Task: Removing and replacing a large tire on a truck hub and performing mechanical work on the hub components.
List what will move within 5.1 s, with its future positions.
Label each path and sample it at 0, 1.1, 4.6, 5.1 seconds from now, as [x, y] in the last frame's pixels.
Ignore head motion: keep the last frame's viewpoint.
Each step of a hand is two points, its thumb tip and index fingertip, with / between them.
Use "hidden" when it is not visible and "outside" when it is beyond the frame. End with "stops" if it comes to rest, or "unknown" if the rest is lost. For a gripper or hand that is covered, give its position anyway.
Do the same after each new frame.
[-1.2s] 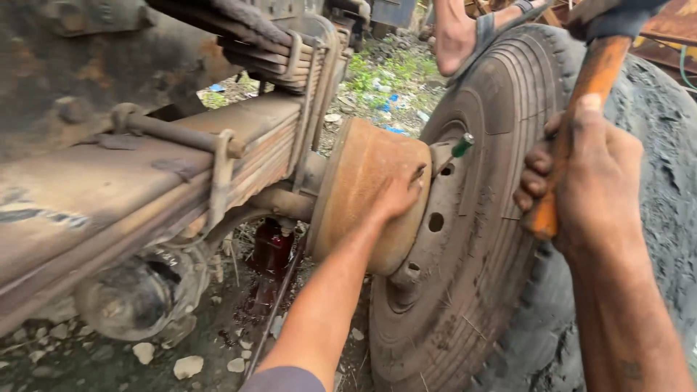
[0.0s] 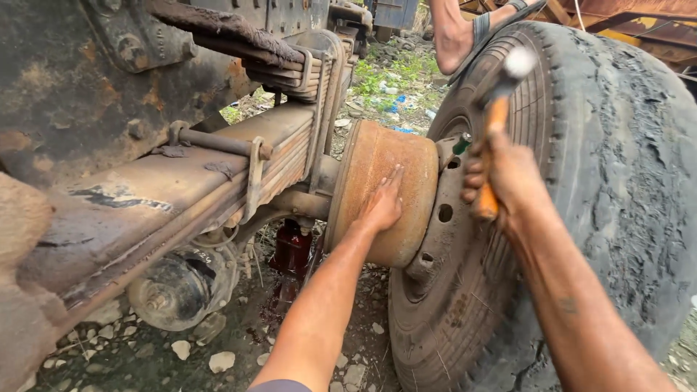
large worn truck tire on rim: [550, 212] [550, 212] [683, 70] [647, 40]
hammer with orange handle: [497, 122] outside hidden hidden
left hand: [399, 198]/[399, 165] [402, 202]/[406, 168] [589, 44]/[553, 44] [600, 22]/[559, 14]
right hand: [490, 127]/[476, 154] outside unknown

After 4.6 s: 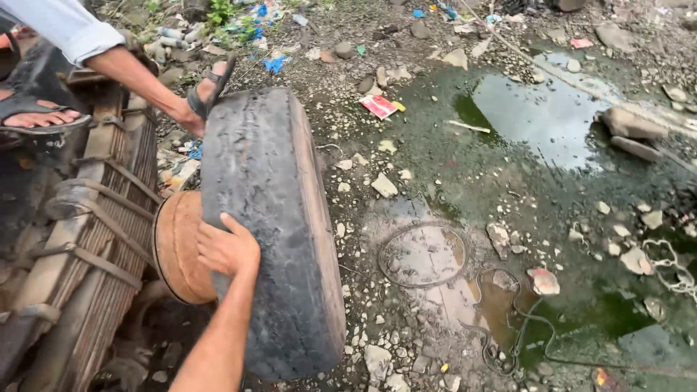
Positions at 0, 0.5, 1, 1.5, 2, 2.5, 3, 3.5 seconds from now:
large worn truck tire on rim: [274, 229] [244, 199] [249, 174] [277, 152] [286, 145] [293, 139] [314, 121] [288, 114]
left hand: [223, 216]/[200, 224] [213, 212]/[186, 216] [213, 204]/[192, 213] [211, 206]/[202, 225] unknown

